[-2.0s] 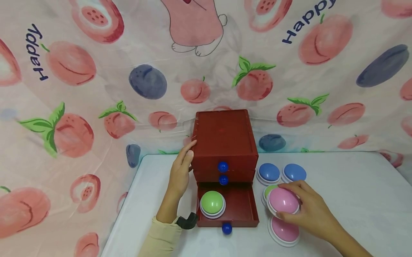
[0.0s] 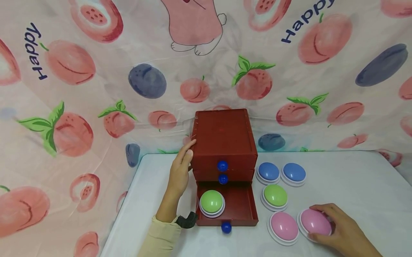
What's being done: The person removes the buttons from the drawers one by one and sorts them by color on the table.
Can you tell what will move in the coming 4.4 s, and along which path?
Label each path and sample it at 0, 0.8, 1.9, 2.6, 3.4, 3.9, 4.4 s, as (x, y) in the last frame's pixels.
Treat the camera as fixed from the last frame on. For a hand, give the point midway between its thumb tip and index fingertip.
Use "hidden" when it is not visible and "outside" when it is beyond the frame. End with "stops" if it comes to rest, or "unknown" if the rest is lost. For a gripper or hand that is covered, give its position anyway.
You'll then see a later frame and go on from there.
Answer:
green button with white base: (212, 203) (212, 203) (212, 203) (211, 203) (214, 202) (222, 202) (243, 197)
right hand: (308, 222) (307, 220) (232, 197) (210, 200) (212, 202) (219, 203) (239, 197)

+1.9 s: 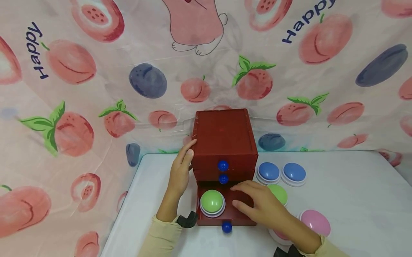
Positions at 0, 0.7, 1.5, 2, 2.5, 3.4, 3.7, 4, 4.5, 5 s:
green button with white base: (212, 203) (211, 203) (214, 202) (223, 201) (243, 196) (305, 188) (311, 192) (310, 193) (307, 194) (305, 193)
right hand: (232, 197) (210, 200) (212, 202) (220, 202) (240, 196) (300, 187) (306, 191) (307, 191) (304, 192) (301, 192)

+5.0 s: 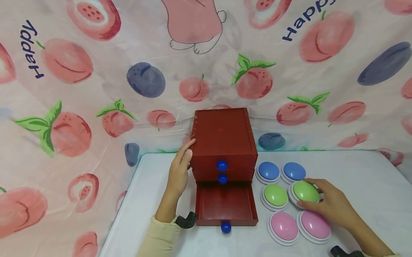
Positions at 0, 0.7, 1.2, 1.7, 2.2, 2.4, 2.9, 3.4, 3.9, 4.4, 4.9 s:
right hand: (301, 192) (299, 193) (299, 193) (299, 192) (299, 193) (299, 194) (300, 190) (281, 194) (251, 211) (241, 214) (239, 220)

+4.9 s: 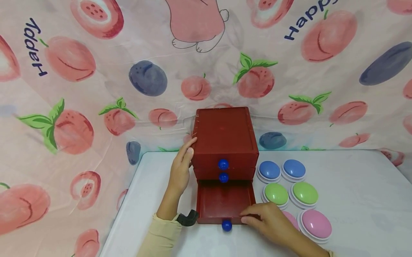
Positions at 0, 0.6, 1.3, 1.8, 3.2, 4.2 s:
red drawer with blue knob: (227, 206) (225, 200) (225, 192) (225, 190) (225, 190) (224, 186)
right hand: (240, 218) (238, 212) (237, 197) (237, 193) (222, 202) (221, 192)

